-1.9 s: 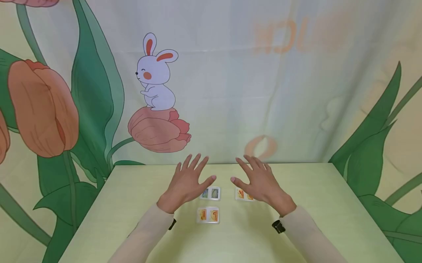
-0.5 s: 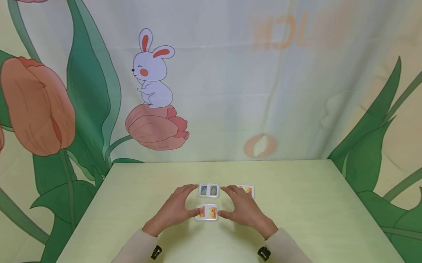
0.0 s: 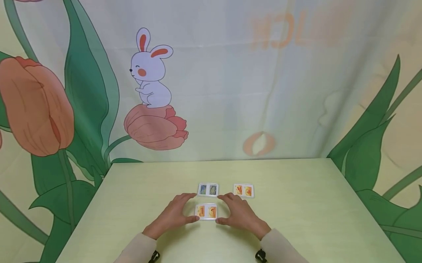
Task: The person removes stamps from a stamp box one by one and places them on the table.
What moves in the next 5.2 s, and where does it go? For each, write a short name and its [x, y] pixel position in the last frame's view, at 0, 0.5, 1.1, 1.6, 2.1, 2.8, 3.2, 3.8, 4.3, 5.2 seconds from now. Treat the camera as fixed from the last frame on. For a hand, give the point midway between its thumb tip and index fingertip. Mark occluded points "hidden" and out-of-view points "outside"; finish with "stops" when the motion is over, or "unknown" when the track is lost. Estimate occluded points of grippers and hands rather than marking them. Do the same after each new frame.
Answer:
white stamp box tray: [206, 211] [206, 211] [206, 212] [213, 214] [221, 218] [229, 220] stops
clear plastic lid: [206, 211] [206, 211] [206, 212] [213, 214] [221, 218] [229, 220] stops
orange and yellow stamp: [212, 212] [212, 212] [212, 213] [219, 215] [228, 218] [236, 220] stops
orange and yellow stamp: [200, 211] [200, 211] [201, 211] [208, 213] [216, 217] [225, 219] stops
left hand: [195, 198] [194, 202] [194, 204] [199, 206] [207, 210] [215, 212] stops
right hand: [212, 200] [211, 201] [210, 203] [216, 205] [224, 209] [232, 211] [232, 211] [228, 209] [223, 211] [222, 212]

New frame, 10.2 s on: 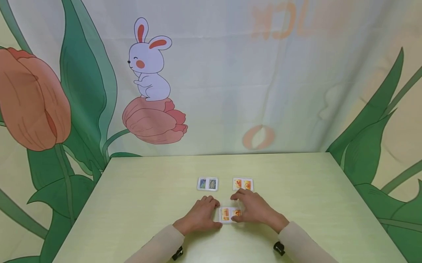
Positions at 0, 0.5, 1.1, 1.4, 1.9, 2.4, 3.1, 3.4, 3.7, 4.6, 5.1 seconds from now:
clear plastic lid: [232, 209] [236, 206] [248, 202] [255, 202] [266, 206] [274, 208] [277, 210] stops
right hand: [225, 200] [230, 196] [240, 192] [246, 192] [254, 195] [262, 199] [264, 202] [264, 202] [263, 200] [248, 194] [240, 197]

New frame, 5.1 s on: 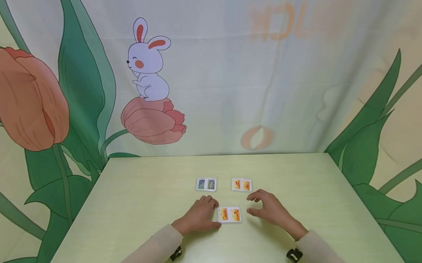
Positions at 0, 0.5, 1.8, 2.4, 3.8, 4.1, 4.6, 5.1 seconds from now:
right hand: [239, 197] [234, 200] [230, 204] [230, 204] [230, 204] [230, 203] stops

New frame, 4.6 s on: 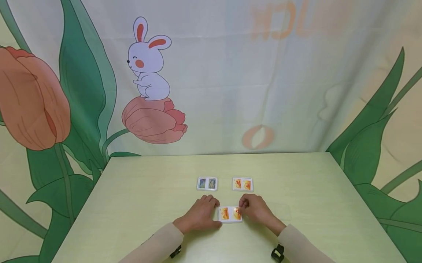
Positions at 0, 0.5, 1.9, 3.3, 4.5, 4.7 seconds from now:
orange and yellow stamp: [237, 213] [237, 212] [255, 208] hidden [257, 208] [257, 208]
right hand: [232, 200] [232, 201] [248, 195] [235, 194] [220, 200] [220, 201]

